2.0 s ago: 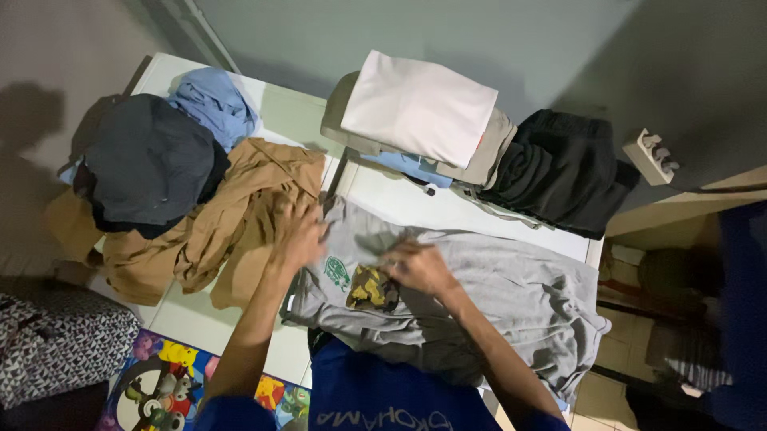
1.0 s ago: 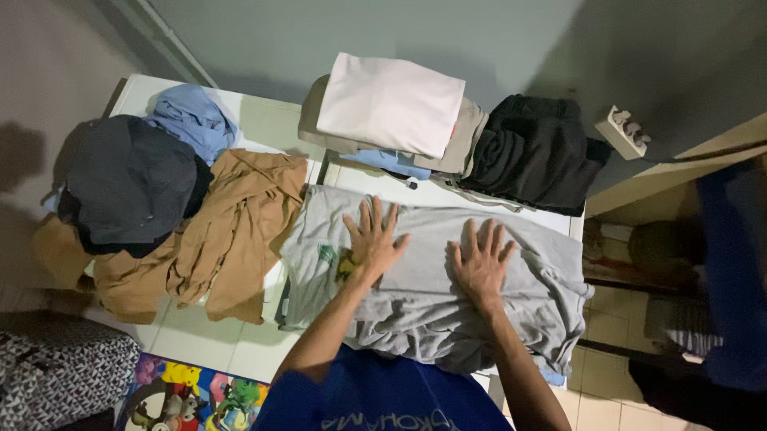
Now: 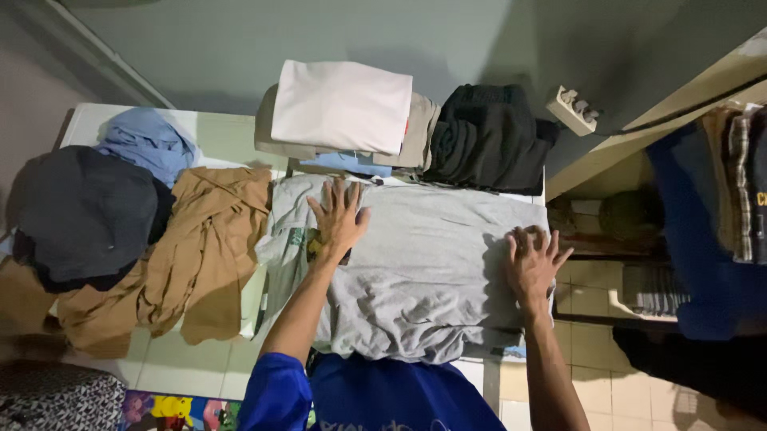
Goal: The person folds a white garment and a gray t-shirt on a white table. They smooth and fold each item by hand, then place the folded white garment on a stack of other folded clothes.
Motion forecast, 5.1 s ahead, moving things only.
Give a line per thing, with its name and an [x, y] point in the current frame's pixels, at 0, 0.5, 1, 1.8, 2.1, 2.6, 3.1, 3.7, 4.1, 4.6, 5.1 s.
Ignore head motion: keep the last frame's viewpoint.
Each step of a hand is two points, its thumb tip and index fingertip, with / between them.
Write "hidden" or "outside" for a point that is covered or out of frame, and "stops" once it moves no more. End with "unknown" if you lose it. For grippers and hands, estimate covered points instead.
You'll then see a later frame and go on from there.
gray t-shirt: [410, 266] [410, 272] [410, 279] [405, 287] [411, 284] [413, 277] [395, 281] [405, 272] [398, 272] [393, 272] [378, 267]
left hand: [370, 213]/[357, 185] [367, 197]/[371, 187] [345, 219]/[356, 204] [395, 267]/[395, 243] [410, 266]/[404, 235] [424, 245]/[418, 214] [332, 240]/[323, 224] [310, 226]/[294, 205] [297, 225]/[294, 216] [286, 217]/[284, 210] [300, 218]/[297, 210]
right hand: [511, 242]/[525, 230] [531, 215]/[542, 206] [553, 223]/[556, 222] [504, 268]/[500, 248] [460, 262]/[481, 235] [477, 235]/[498, 209] [410, 251]/[412, 224] [356, 243]/[366, 212] [354, 243]/[364, 212] [357, 244]/[363, 214] [328, 239]/[334, 209]

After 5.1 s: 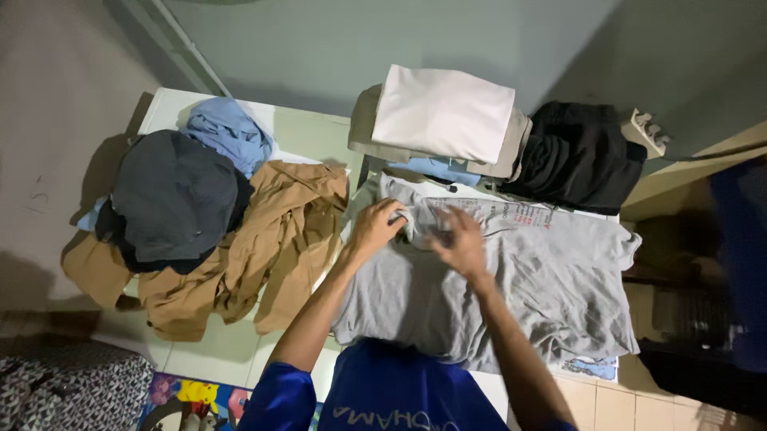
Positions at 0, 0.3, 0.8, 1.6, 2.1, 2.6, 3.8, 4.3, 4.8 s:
left hand: [405, 218]/[403, 210] [393, 217]/[399, 205] [350, 196]/[353, 179] [342, 264]/[351, 256] [367, 264]/[366, 234] [359, 232]/[359, 219] [386, 206]/[379, 200] [381, 202]/[386, 185] [458, 260]/[465, 230]
right hand: [429, 242]/[438, 212] [409, 221]/[409, 206] [440, 217]/[443, 207] [453, 262]/[438, 248] [450, 264]/[440, 251] [446, 244]/[445, 244] [438, 211]/[442, 203] [439, 206]/[445, 196] [482, 247]/[496, 226]

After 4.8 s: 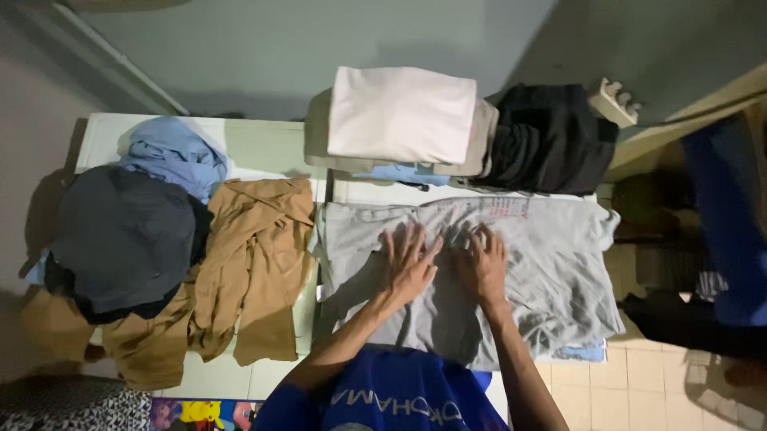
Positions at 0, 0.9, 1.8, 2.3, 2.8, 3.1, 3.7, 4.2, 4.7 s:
gray t-shirt: [465, 275] [460, 270] [468, 261] [471, 258] [475, 259] [473, 266] [468, 263] [473, 266] [469, 271]
left hand: [435, 268]/[438, 236] [414, 254]/[408, 220] [418, 230]/[421, 224] [420, 221]/[420, 218] [418, 226]/[419, 223] [433, 238]/[430, 232] [444, 199]/[441, 189] [470, 248]/[472, 213] [469, 252]/[476, 228]
right hand: [457, 253]/[469, 229] [442, 250]/[466, 223] [589, 237]/[588, 227] [591, 237]/[597, 229] [609, 228]/[607, 228] [599, 236]/[599, 232] [621, 205]/[627, 209] [532, 221]/[561, 200] [541, 225]/[567, 205]

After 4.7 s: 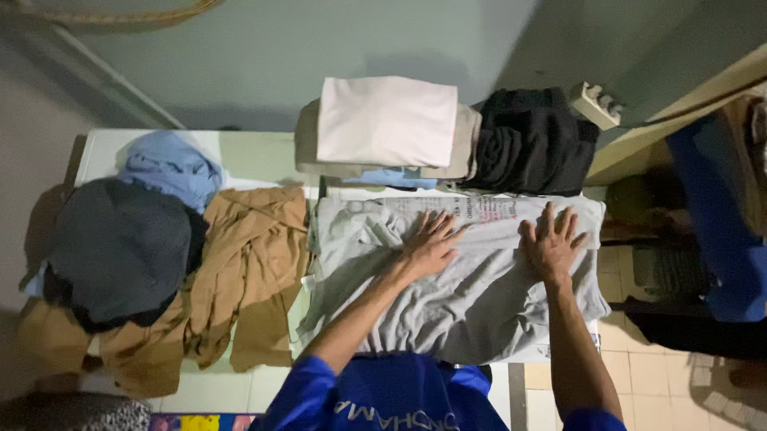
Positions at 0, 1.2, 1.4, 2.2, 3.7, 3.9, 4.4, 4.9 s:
left hand: [455, 253]/[461, 230] [312, 234]/[307, 228] [316, 242]/[310, 238] [302, 250]/[303, 246] [386, 244]/[376, 217] [388, 233]/[380, 207] [389, 223]/[382, 199] [403, 230]/[408, 215]
right hand: [525, 226]/[551, 205] [386, 242]/[392, 240] [383, 255]/[387, 253] [388, 256]/[385, 250] [485, 246]/[509, 224] [489, 236]/[513, 215] [499, 239]/[519, 218] [565, 288]/[596, 275]

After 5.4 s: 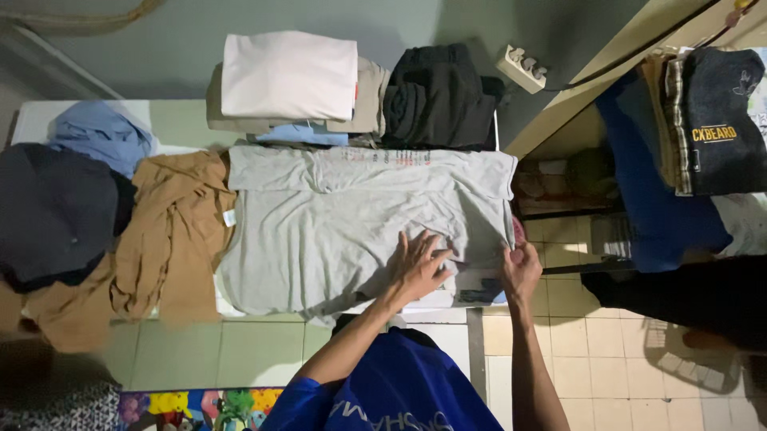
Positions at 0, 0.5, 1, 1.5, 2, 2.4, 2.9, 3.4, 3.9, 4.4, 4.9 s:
gray t-shirt: [369, 225] [376, 222] [377, 223] [377, 221] [379, 222] [377, 220] [375, 224] [375, 226] [380, 214] [380, 206] [379, 192]
left hand: [448, 274]/[448, 253] [447, 273]/[448, 250] [447, 288]/[449, 258] [414, 263]/[414, 249] [359, 202]/[343, 177] [354, 200]/[338, 173] [417, 297]/[414, 279] [403, 279]/[407, 274] [354, 269]/[352, 264] [353, 208]/[349, 209] [358, 186]/[354, 178]
right hand: [507, 246]/[513, 246] [529, 246]/[526, 254] [515, 258]/[524, 262] [503, 239]/[514, 222] [452, 202]/[473, 173] [454, 191]/[474, 160] [435, 267]/[438, 246] [472, 279]/[462, 262] [517, 272]/[512, 252] [530, 221]/[525, 217] [523, 189]/[528, 180]

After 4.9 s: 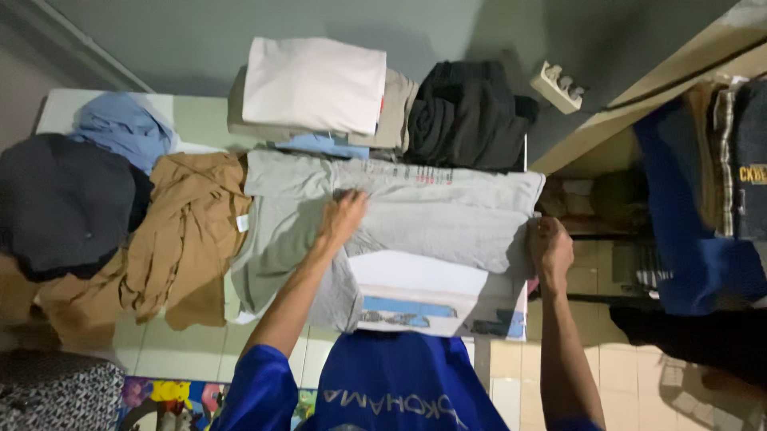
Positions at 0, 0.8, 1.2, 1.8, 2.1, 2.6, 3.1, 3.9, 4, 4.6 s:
gray t-shirt: [386, 215] [383, 219] [378, 218] [371, 227] [367, 239] [360, 236] [343, 231] [306, 218] [304, 217] [318, 209]
left hand: [365, 207]/[362, 198] [413, 230]/[417, 204] [377, 248]/[380, 239] [330, 293]/[335, 268] [326, 293]/[318, 268] [306, 312]/[292, 296] [260, 277]/[259, 266] [199, 165]/[202, 157] [201, 161]/[205, 153] [210, 173]/[214, 167]
right hand: [535, 228]/[541, 220] [423, 228]/[439, 201] [422, 232]/[436, 206] [355, 282]/[341, 263] [335, 298]/[322, 263] [330, 270]/[325, 261] [314, 238]/[309, 238] [285, 195]/[287, 183] [283, 183]/[285, 174] [291, 170]/[295, 166]

